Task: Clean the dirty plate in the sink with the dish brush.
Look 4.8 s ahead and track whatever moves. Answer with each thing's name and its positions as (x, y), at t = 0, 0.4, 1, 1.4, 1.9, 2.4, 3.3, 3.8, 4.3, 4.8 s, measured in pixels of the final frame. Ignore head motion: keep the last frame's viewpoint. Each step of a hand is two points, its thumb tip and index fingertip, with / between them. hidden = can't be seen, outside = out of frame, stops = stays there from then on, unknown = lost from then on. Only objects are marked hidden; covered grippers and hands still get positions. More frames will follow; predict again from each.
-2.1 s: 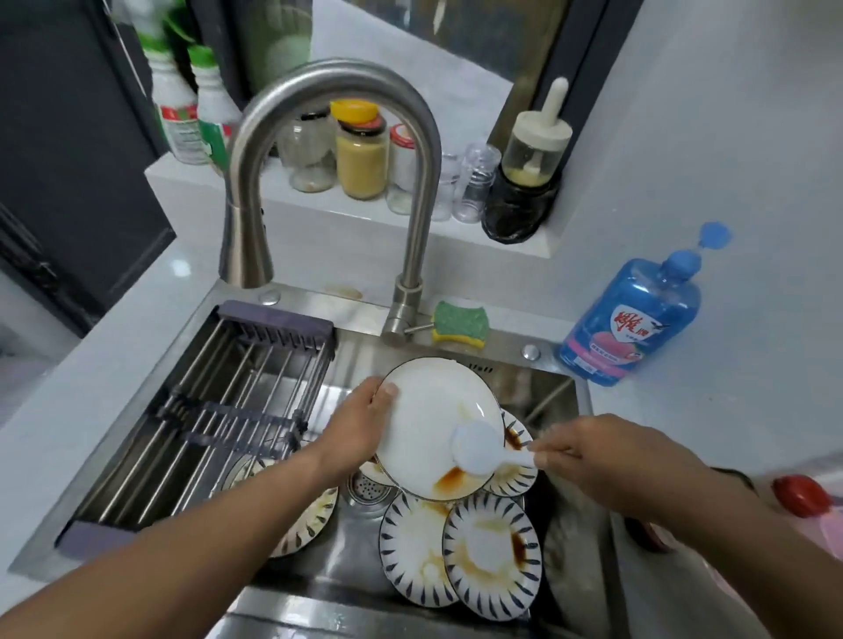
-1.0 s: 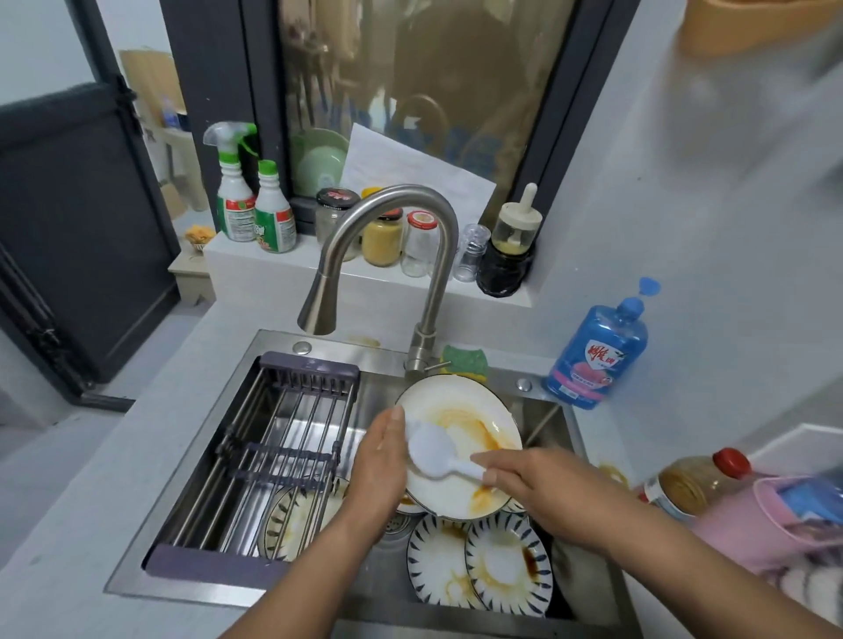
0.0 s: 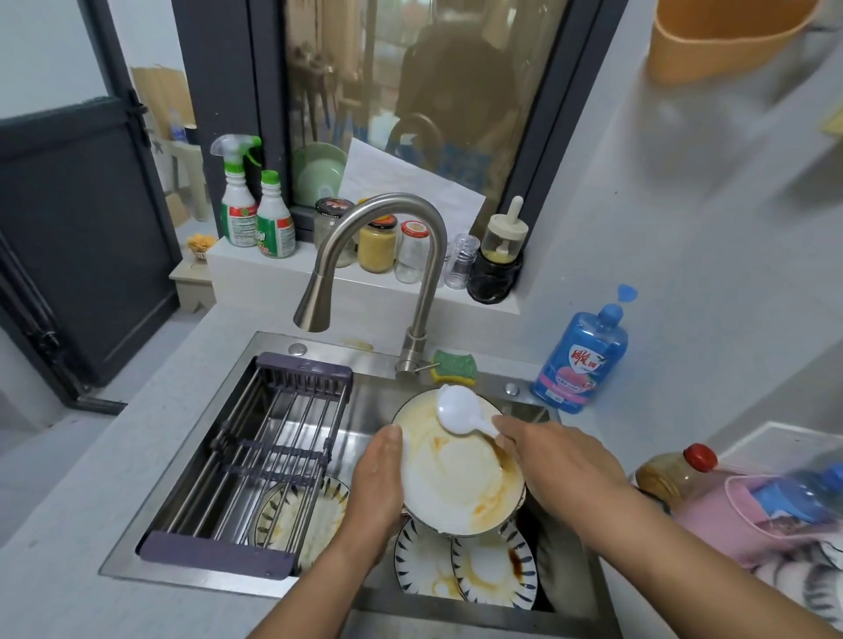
white dish brush: (482, 424) (478, 502) (464, 463) (469, 413) (466, 467) (414, 451) (419, 449) (469, 473) (485, 430) (483, 370)
white plate with thin dark rim: (458, 461) (438, 454) (423, 440) (427, 443) (419, 436) (438, 435) (427, 459) (413, 433) (412, 433) (431, 432)
left hand: (395, 425)/(417, 427) (389, 422)/(411, 431) (360, 420)/(378, 422) (362, 411)/(374, 410) (353, 400)/(366, 407) (349, 406)/(403, 423) (371, 401)/(388, 418) (372, 393)/(369, 385) (368, 393)/(368, 388) (386, 394)/(403, 406)
right hand: (507, 437)/(492, 427) (497, 495)/(501, 511) (505, 470)/(474, 442) (522, 420)/(482, 387) (501, 475)/(472, 455) (443, 466)/(424, 440) (476, 448)/(428, 421) (497, 481)/(475, 469) (507, 447)/(497, 426) (480, 415)/(489, 427)

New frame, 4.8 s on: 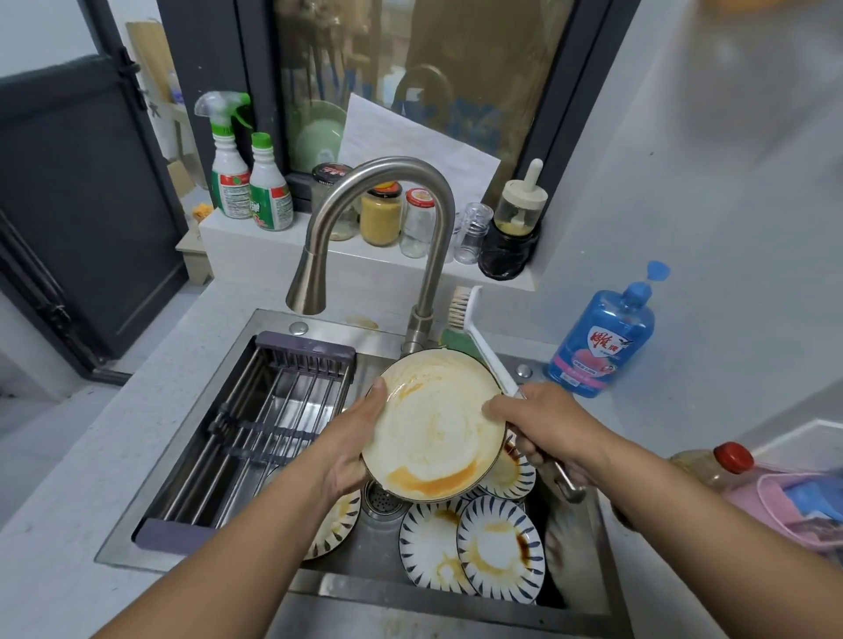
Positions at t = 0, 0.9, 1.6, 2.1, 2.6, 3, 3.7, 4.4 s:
white dish brush: (491, 360) (477, 368) (481, 387) (501, 379) (533, 348) (469, 349) (493, 362) (516, 356)
white plate with thin dark rim: (433, 424) (417, 427) (425, 435) (421, 423) (443, 426) (452, 427) (415, 402) (403, 383)
left hand: (386, 383)/(405, 394) (424, 437)/(418, 394) (423, 444)/(425, 406) (414, 431)/(402, 392) (419, 442)/(416, 396) (437, 455)/(454, 411) (404, 433)/(412, 403) (395, 402)/(379, 367)
right hand: (488, 409)/(497, 421) (517, 378)/(489, 357) (519, 396)/(490, 366) (537, 396)/(511, 371) (517, 399)/(522, 378) (488, 447)/(499, 412) (535, 369)/(505, 352) (564, 364)/(531, 355)

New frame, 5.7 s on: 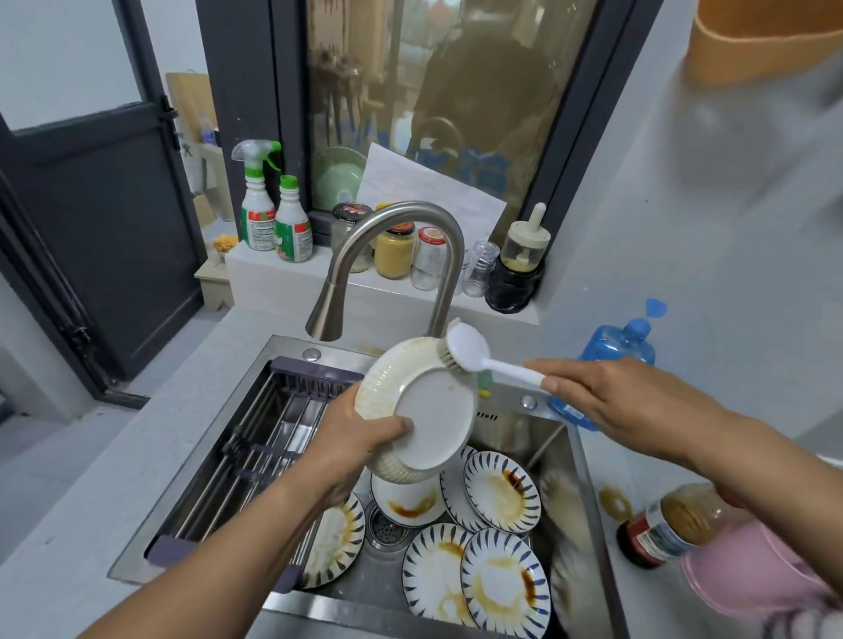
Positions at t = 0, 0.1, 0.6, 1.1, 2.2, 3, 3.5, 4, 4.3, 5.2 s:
white dish brush: (502, 369) (504, 375) (531, 378) (494, 437) (510, 435) (495, 397) (466, 453) (441, 472) (419, 466) (464, 444)
white plate with thin dark rim: (416, 408) (416, 411) (413, 393) (415, 405) (437, 423) (436, 428) (408, 486) (348, 515) (324, 526) (315, 528)
left hand: (413, 431)/(399, 390) (412, 435)/(403, 396) (404, 417)/(389, 373) (415, 403)/(406, 395) (417, 402)/(422, 396) (418, 412)/(418, 405) (434, 505)/(440, 475) (380, 539)/(383, 486) (368, 540)/(361, 490) (386, 507)/(365, 468)
right hand: (546, 376)/(516, 359) (548, 378)/(518, 365) (579, 383)/(547, 380) (539, 461)/(512, 418) (542, 440)/(525, 427) (521, 402)/(501, 386) (492, 458)/(483, 454) (459, 468)/(456, 467) (436, 462)/(432, 459) (481, 444)/(479, 445)

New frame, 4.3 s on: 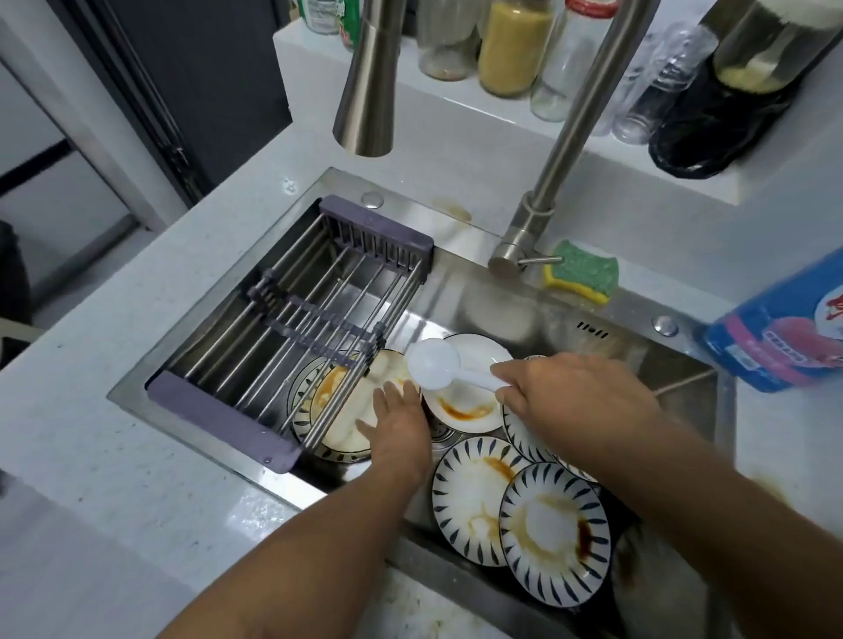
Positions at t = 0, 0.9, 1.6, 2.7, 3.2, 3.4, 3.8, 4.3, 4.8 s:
white dish brush: (472, 377) (548, 362) (658, 405) (646, 406) (614, 386) (509, 408) (537, 309) (613, 433) (450, 446)
white plate with thin dark rim: (356, 403) (344, 403) (339, 399) stops
blue-striped plate: (569, 451) (569, 451) (596, 422) (606, 398) (539, 385) (516, 380) (520, 352) (460, 330) (485, 366)
left hand: (399, 434)/(403, 377) (429, 404)/(412, 355) (536, 428)/(516, 411) (540, 443)/(567, 404) (469, 436)/(512, 387) (453, 441)/(504, 391) (446, 404)/(506, 344) (425, 301)/(472, 318) (375, 271)/(476, 340)
right hand: (498, 379)/(494, 371) (575, 370)/(570, 369) (677, 421)/(667, 439) (682, 446)/(656, 426) (652, 430)/(623, 391) (566, 455)/(537, 403) (603, 363)/(574, 299) (687, 515)/(658, 411) (510, 517)/(490, 431)

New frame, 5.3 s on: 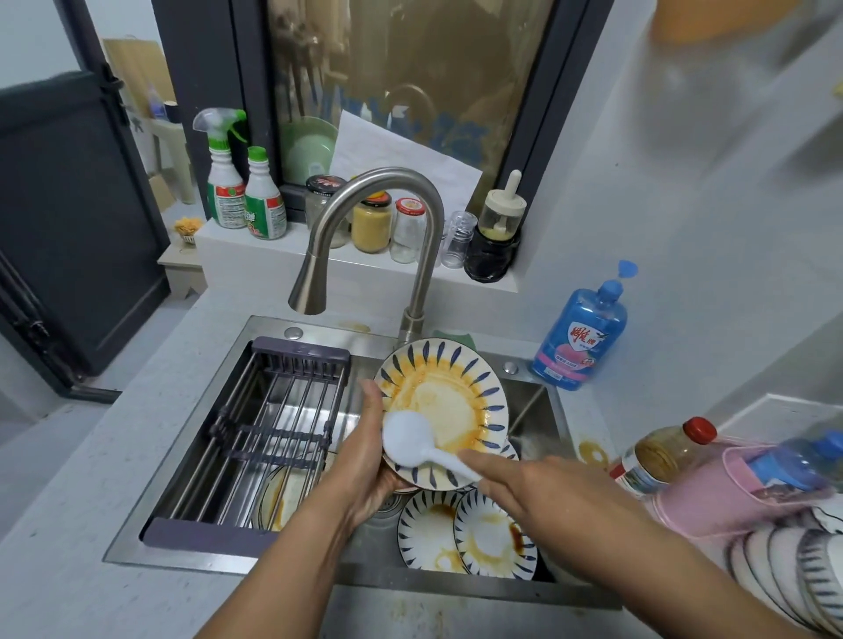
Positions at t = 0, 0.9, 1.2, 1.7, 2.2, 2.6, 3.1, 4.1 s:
white dish brush: (439, 457) (460, 462) (473, 396) (428, 435) (480, 393) (497, 415) (476, 391) (498, 388)
blue-striped plate: (439, 414) (417, 395) (441, 416) (437, 391) (454, 423) (435, 412) stops
left hand: (369, 380)/(417, 402) (369, 385)/(388, 384) (394, 396)/(419, 408) (371, 374)/(422, 393) (410, 398)/(434, 414) (409, 404)/(416, 407) (395, 407)/(418, 413) (432, 462)/(476, 416)
right hand: (479, 476)/(454, 441) (485, 477)/(466, 469) (495, 418)/(482, 392) (465, 442)/(442, 432) (511, 409)/(490, 381) (523, 428)/(505, 406) (504, 408)/(489, 382) (469, 397)/(469, 418)

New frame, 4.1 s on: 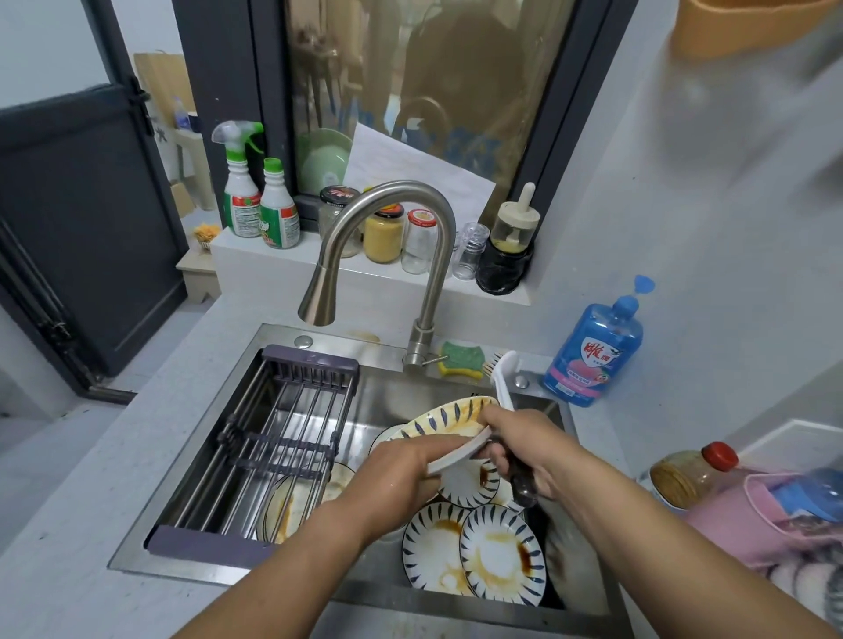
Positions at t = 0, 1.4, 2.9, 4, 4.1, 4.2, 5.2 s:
white dish brush: (507, 406) (465, 389) (454, 369) (462, 432) (448, 446) (447, 447) (497, 374)
blue-striped plate: (448, 432) (413, 429) (408, 420) (388, 407) (389, 411) (390, 414) (400, 413)
left hand: (437, 480)/(484, 435) (417, 445)/(408, 402) (412, 433)/(406, 399) (384, 403)/(381, 397) (388, 401)/(381, 405) (385, 403)/(382, 412) (387, 428)/(396, 407)
right hand: (477, 414)/(476, 436) (498, 408)/(476, 377) (495, 383)/(465, 353) (501, 447)/(476, 415) (486, 463)/(463, 424) (487, 466)/(463, 424) (531, 384)/(506, 367)

